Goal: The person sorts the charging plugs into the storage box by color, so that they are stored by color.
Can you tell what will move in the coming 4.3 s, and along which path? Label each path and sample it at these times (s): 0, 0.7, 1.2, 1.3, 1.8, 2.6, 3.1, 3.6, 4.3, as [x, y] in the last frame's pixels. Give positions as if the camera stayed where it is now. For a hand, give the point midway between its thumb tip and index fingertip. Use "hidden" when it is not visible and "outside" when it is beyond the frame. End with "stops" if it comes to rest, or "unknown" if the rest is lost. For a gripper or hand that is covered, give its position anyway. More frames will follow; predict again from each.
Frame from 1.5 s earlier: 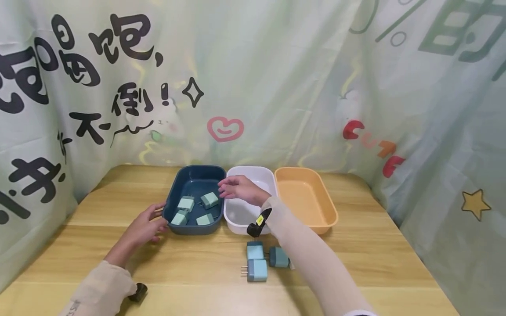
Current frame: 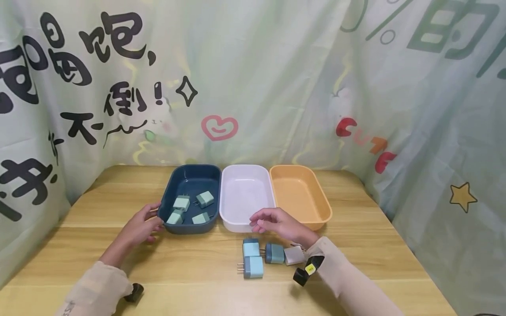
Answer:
right hand: [257, 223] [260, 236] [260, 238] [260, 238] [258, 243] [252, 250] [250, 250] [253, 249] [252, 242]

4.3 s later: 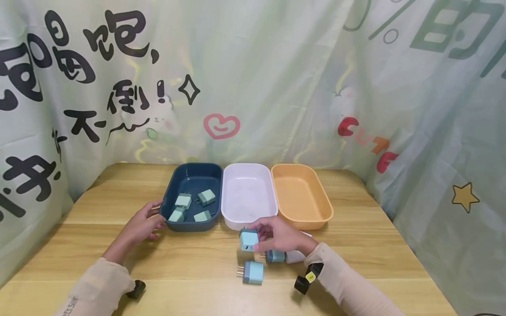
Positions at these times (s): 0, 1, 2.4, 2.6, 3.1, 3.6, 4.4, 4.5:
two-tone blue charging plug: [249, 240] [249, 214] [245, 196] [245, 194] [243, 190] [243, 188] [242, 190] [234, 201]
right hand: [254, 241] [254, 218] [250, 198] [249, 196] [248, 191] stops

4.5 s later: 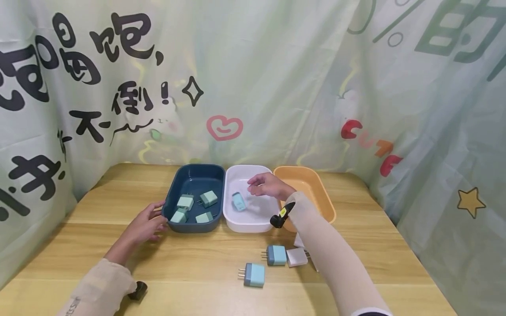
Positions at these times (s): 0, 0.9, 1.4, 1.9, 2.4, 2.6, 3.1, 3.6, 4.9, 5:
two-tone blue charging plug: [254, 275] [254, 275] [254, 275] [254, 275] [254, 275] [254, 275] [254, 275] [250, 275] [245, 240] [245, 237]
right hand: [252, 189] [257, 206] [258, 221] [259, 244] [258, 263] [260, 267] [259, 272] [256, 274] [251, 241] [252, 237]

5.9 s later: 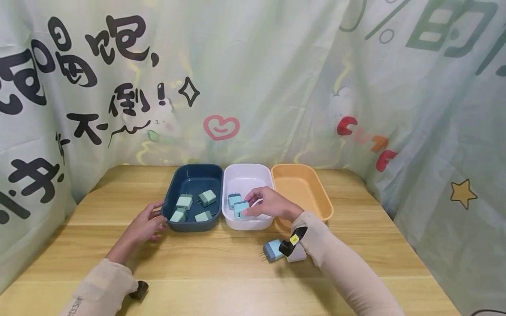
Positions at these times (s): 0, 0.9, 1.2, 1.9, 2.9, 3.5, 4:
two-tone blue charging plug: [241, 210] [242, 196] [241, 193] [241, 185] [236, 182] stops
right hand: [248, 209] [248, 194] [248, 191] [248, 185] [254, 181] [260, 192] [263, 204]

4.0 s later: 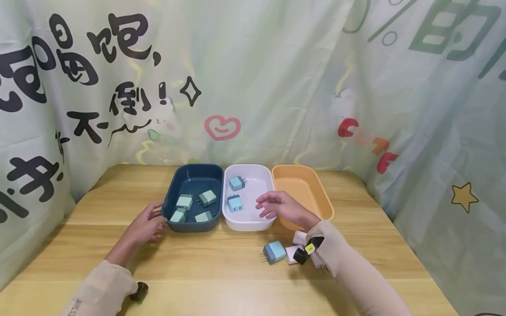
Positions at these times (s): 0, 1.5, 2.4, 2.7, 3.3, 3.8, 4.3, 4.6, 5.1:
two-tone blue charging plug: [274, 252] [274, 251] [269, 248] [269, 245] [264, 238] [261, 232] [259, 218] [257, 212] [255, 203]
right hand: [264, 205] [280, 250] [275, 250] [274, 247] [270, 239] [268, 233] [266, 219] [265, 212] [262, 203]

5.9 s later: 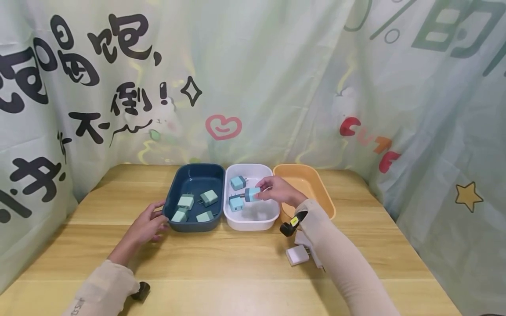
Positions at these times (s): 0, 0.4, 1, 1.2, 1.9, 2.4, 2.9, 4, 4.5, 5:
right hand: [259, 194] [258, 190] [256, 188] [256, 187] [260, 185] [269, 186] [281, 196] [317, 229] [326, 242] [329, 257]

